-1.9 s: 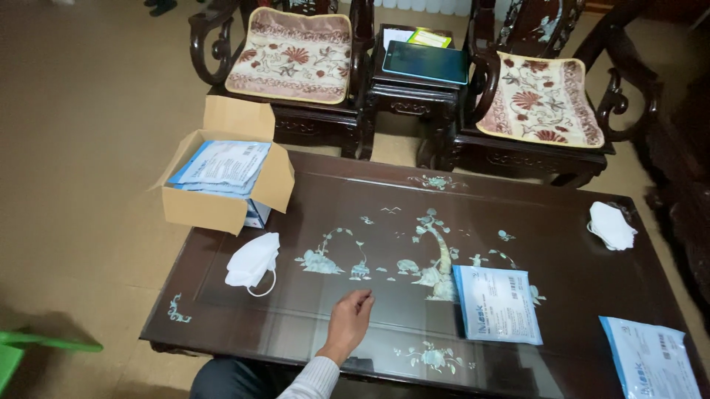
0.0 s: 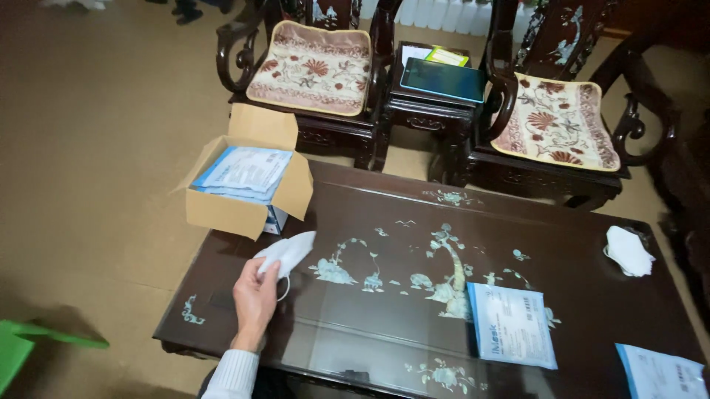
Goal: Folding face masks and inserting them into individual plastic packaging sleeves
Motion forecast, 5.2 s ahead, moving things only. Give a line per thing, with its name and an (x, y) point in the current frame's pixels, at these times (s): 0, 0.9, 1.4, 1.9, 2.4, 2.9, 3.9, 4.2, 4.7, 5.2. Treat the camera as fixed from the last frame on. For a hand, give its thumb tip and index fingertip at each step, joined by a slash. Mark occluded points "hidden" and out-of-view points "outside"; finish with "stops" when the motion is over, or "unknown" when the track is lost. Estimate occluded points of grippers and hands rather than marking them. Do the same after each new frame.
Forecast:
blue and white plastic mask sleeve: (511, 325) (511, 325) (511, 325) (511, 325) (516, 325) (467, 315) (446, 325) stops
white face mask: (285, 255) (402, 288) (400, 313) (400, 305) (404, 312) (425, 329) hidden hidden hidden hidden
left hand: (277, 264)/(276, 265) (397, 299)/(399, 303) (396, 312)/(394, 304) (396, 302)/(395, 300) (398, 307)/(400, 303) (421, 321)/(427, 321) (434, 315)/(434, 308) (444, 320)/(439, 317) (428, 319)/(429, 322) (418, 313)/(405, 319)

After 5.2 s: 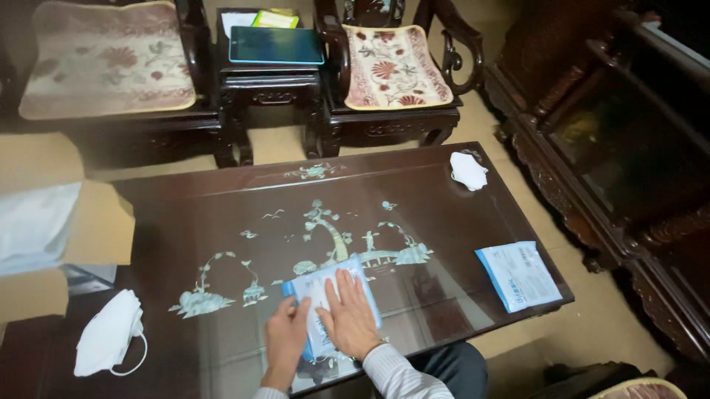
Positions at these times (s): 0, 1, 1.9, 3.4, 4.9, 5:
blue and white plastic mask sleeve: (331, 307) (388, 274) stops
white face mask: (109, 332) (115, 324) (292, 301) (299, 319) (289, 308) (289, 308)
left hand: (306, 303)/(296, 314) (120, 342)/(83, 341) (273, 307)/(274, 303) (289, 324)/(290, 310) (286, 308)/(291, 302) (286, 309)/(292, 302)
right hand: (318, 310)/(328, 280) (376, 275)/(382, 255) (373, 281)/(382, 258) (317, 296)/(304, 300) (361, 293)/(366, 279) (364, 297)/(369, 274)

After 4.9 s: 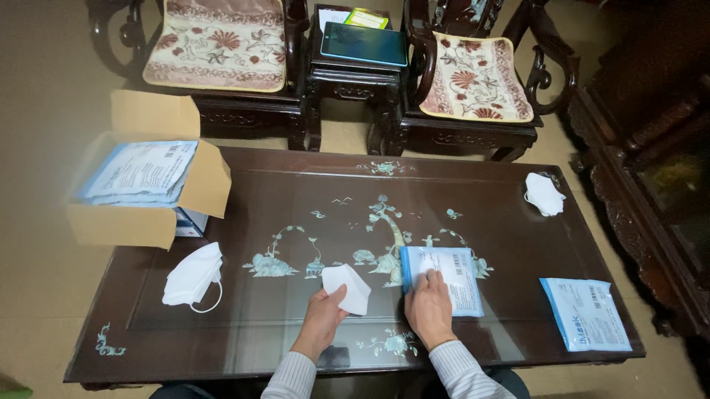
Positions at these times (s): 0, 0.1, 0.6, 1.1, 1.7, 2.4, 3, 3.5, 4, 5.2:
blue and white plastic mask sleeve: (443, 280) (443, 280) (446, 277) (413, 281) (390, 286) (387, 289) (386, 284) (386, 288) (463, 278) (458, 279)
white face mask: (347, 288) (347, 288) (346, 289) (371, 300) (355, 282) hidden hidden hidden hidden hidden
white face mask: (193, 275) (193, 275) (193, 275) (193, 275) (193, 275) (193, 275) (193, 275) (193, 275) (193, 275) (223, 260)
left hand: (346, 287)/(350, 283) (346, 287)/(350, 283) (346, 289)/(351, 284) (369, 298)/(374, 297) (359, 289)/(366, 298) (383, 286)/(387, 284) (373, 286)/(375, 281) (333, 288)/(332, 280) (328, 288)/(329, 280) (214, 280)/(210, 281)
right hand: (412, 292)/(420, 280) (414, 296)/(423, 276) (425, 292)/(423, 288) (399, 290)/(400, 292) (368, 301)/(369, 303) (394, 289)/(402, 262) (385, 293)/(391, 265) (376, 293)/(390, 266) (454, 280)/(464, 262) (451, 280)/(475, 258)

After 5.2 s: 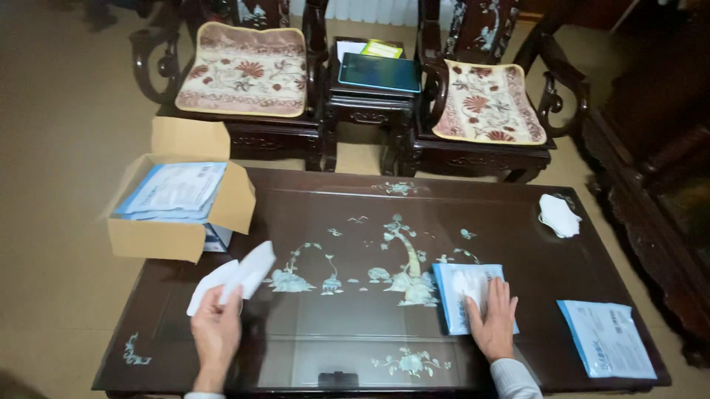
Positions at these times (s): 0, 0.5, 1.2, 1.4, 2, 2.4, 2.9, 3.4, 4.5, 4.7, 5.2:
blue and white plastic mask sleeve: (475, 298) (475, 298) (475, 298) (475, 298) (475, 298) (475, 298) (477, 297) (423, 300) (397, 309) stops
white face mask: (248, 273) (374, 294) (363, 290) (366, 292) (364, 312) (363, 305) (369, 309) (385, 316) hidden hidden hidden
left hand: (240, 292)/(236, 293) (360, 292)/(363, 290) (367, 304)/(371, 307) (364, 305)/(370, 303) (347, 300)/(364, 292) (362, 302)/(365, 301) (366, 304)/(370, 302) (381, 311)/(387, 319) (368, 292)/(389, 294) (387, 299)/(394, 292) (384, 308)/(382, 311)
right hand: (468, 299)/(492, 278) (380, 295)/(377, 301) (377, 298)/(378, 309) (377, 307)/(377, 309) (377, 311)/(378, 310) (407, 296)/(411, 292) (446, 302)/(456, 297) (412, 311)/(413, 310) (401, 306)/(409, 280) (400, 309)/(407, 282) (396, 312)/(401, 283)

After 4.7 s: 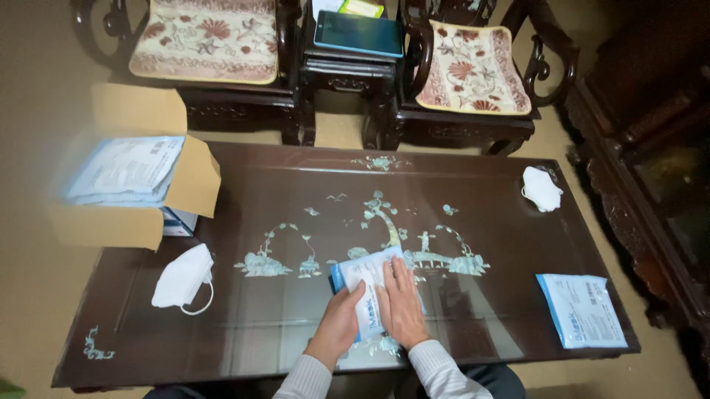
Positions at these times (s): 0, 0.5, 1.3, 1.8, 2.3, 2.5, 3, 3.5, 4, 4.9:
blue and white plastic mask sleeve: (372, 290) (373, 290) (376, 289) (458, 279) stops
white face mask: (182, 277) (182, 277) (182, 277) (182, 277) (187, 267) (187, 266) (270, 276) (341, 272) (340, 274) (341, 291)
left hand: (365, 282)/(373, 272) (363, 289)/(361, 292) (334, 283)/(327, 274) (321, 286)/(321, 279) (184, 282)/(157, 275) (185, 282)/(155, 269) (252, 278)/(253, 278) (336, 284)/(337, 289) (338, 288)/(341, 286) (336, 285)/(339, 281)
right hand: (379, 290)/(386, 262) (375, 292)/(381, 263) (362, 294)/(372, 266) (448, 281)/(456, 259) (446, 272)/(457, 255) (446, 273)/(457, 257) (436, 261)/(440, 249) (351, 277)/(349, 284) (351, 286)/(348, 290) (376, 277)/(377, 274)

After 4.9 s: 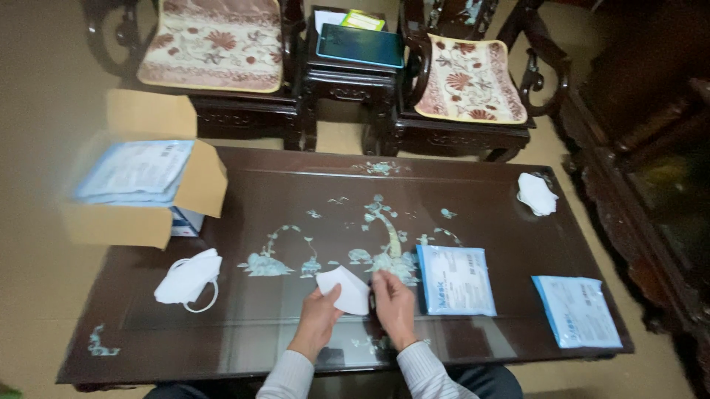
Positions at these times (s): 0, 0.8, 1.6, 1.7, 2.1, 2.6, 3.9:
blue and white plastic mask sleeve: (456, 280) (434, 277) (371, 291) (371, 293) (372, 292) (372, 291) (446, 278)
left hand: (340, 285)/(342, 282) (348, 289)/(355, 285) (330, 276)/(351, 282) (332, 276)/(353, 278) (366, 289)/(373, 280) (364, 289)/(364, 286) (320, 288)/(320, 279)
right hand: (378, 277)/(379, 275) (414, 290)/(416, 288) (365, 296)/(368, 281) (373, 287)/(381, 262) (376, 291)/(384, 262) (373, 294)/(376, 266) (433, 280)/(444, 258)

